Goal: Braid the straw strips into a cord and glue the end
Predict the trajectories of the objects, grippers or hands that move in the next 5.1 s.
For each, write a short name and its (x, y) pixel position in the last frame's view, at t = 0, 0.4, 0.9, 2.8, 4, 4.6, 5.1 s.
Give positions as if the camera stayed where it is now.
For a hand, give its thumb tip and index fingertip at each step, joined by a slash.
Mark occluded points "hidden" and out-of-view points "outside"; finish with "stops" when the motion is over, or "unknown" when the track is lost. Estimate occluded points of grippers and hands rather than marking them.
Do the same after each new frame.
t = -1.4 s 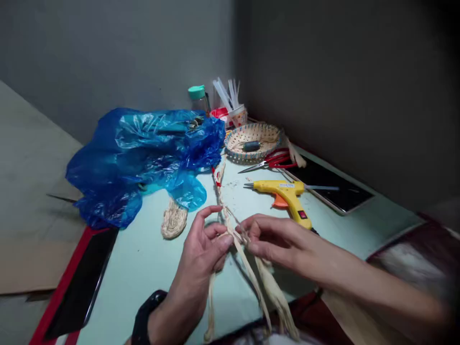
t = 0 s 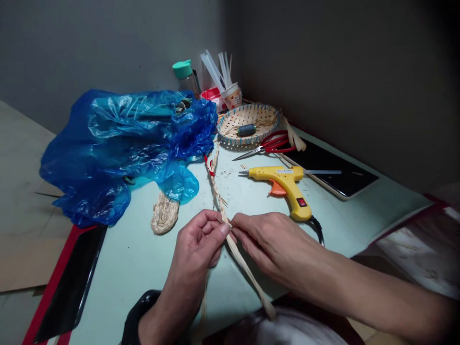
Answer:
braided straw cord: (225, 219) (224, 221) (223, 218) (217, 229) (225, 230) stops
left hand: (231, 221)/(226, 225) (232, 223)/(225, 233) (230, 227)/(224, 238) (223, 242)/(221, 235) (209, 258)/(214, 245) (233, 237)/(233, 236) (236, 237)/(236, 248)
right hand: (234, 231)/(241, 246) (259, 260)/(244, 252) (245, 268)/(231, 260) (220, 236)/(228, 256) (225, 240)/(224, 265) (238, 242)/(232, 249) (250, 245)/(252, 255)

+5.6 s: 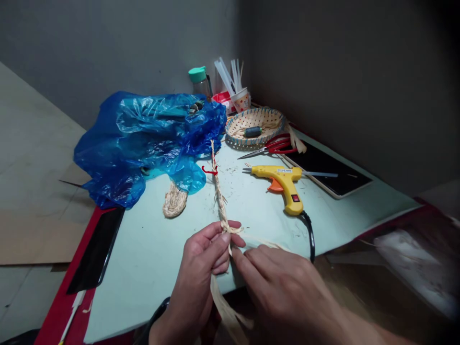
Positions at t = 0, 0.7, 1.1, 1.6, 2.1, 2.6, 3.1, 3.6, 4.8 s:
braided straw cord: (225, 224) (220, 216) (225, 221) (230, 222) (229, 221) (234, 221) (222, 224) (221, 224) (213, 198)
left hand: (232, 230)/(240, 225) (228, 229)/(233, 230) (230, 233)/(229, 232) (229, 267)/(237, 241) (227, 237)/(233, 236) (244, 232)/(246, 243) (232, 231)/(238, 232) (230, 229)/(235, 233) (220, 212)/(220, 225)
right hand: (240, 277)/(236, 274) (226, 228)/(224, 236) (230, 229)/(232, 237) (235, 228)/(239, 237) (236, 228)/(237, 236) (247, 240)/(246, 253) (246, 265)/(232, 261) (218, 220)/(219, 226) (212, 161)/(213, 161)

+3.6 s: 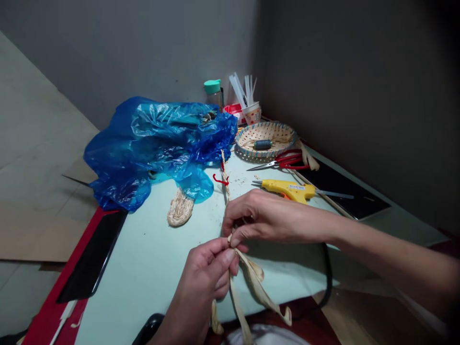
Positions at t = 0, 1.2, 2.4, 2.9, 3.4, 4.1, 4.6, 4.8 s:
braided straw cord: (231, 240) (222, 210) (234, 177) (231, 170) (232, 159) (228, 153) (231, 160) (231, 173)
left hand: (241, 247)/(245, 251) (231, 226)/(229, 240) unknown
right hand: (229, 235)/(230, 242) (222, 171)/(222, 171) (231, 152)/(234, 158) (236, 139)/(238, 145) (231, 148)/(235, 153) (235, 124)/(238, 133) (242, 114)/(245, 122) (241, 133)/(245, 139)

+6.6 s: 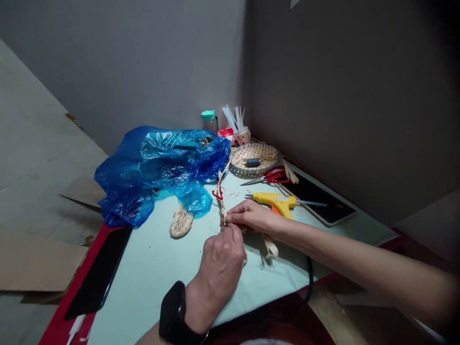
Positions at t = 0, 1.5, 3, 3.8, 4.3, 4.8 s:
left hand: (233, 240)/(240, 236) (233, 225)/(230, 224) (238, 240)/(246, 251) (231, 224)/(231, 227) stops
right hand: (228, 220)/(235, 230) (243, 245)/(236, 241) (232, 226)/(232, 239) (234, 229)/(234, 231) (241, 224)/(242, 231) (250, 234)/(252, 231)

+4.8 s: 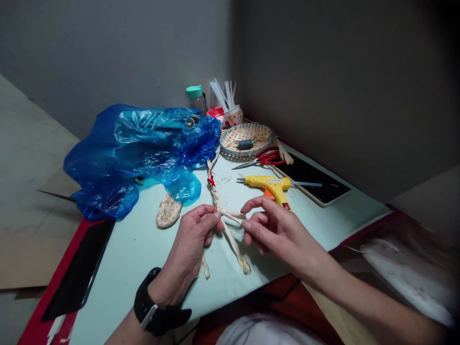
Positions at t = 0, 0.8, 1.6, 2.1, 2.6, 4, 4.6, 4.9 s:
braided straw cord: (216, 202) (218, 204) (220, 205) (220, 204) (218, 207) (220, 211) stops
left hand: (222, 211)/(220, 215) (226, 213)/(223, 214) (229, 218)/(223, 213) (225, 216)/(218, 209) (222, 246)/(227, 243) (229, 224)/(235, 229) (230, 228)/(232, 216) (217, 236)/(223, 232)
right hand: (242, 220)/(244, 216) (232, 250)/(223, 241) (226, 220)/(228, 218) (227, 216)/(225, 220) (224, 215)/(224, 221) (236, 272)/(218, 263) (226, 224)/(222, 228) (228, 225)/(224, 233)

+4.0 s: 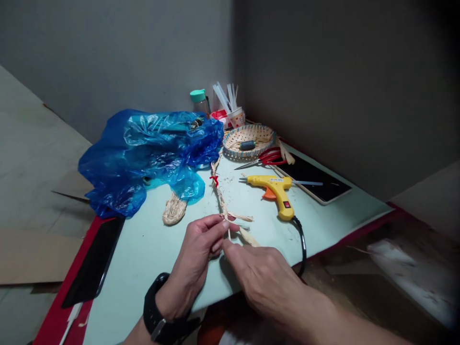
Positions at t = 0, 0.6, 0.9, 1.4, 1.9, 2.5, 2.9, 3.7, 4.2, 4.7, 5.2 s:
left hand: (231, 221)/(237, 225) (232, 224)/(234, 213) (220, 232)/(226, 229) (235, 252)/(240, 258) (234, 223)/(235, 230) (232, 228)/(234, 225) (231, 228)/(229, 220) (240, 266)/(249, 255) (234, 227)/(240, 237) (231, 233)/(237, 230) (228, 236)/(228, 224)
right hand: (238, 266)/(221, 258) (228, 220)/(224, 225) (231, 222)/(227, 230) (231, 225)/(225, 228) (237, 230)/(229, 240) (237, 257)/(234, 258) (229, 224)/(229, 223) (233, 229)/(232, 237) (240, 233)/(236, 241) (240, 267)/(228, 265) (228, 236)/(222, 228)

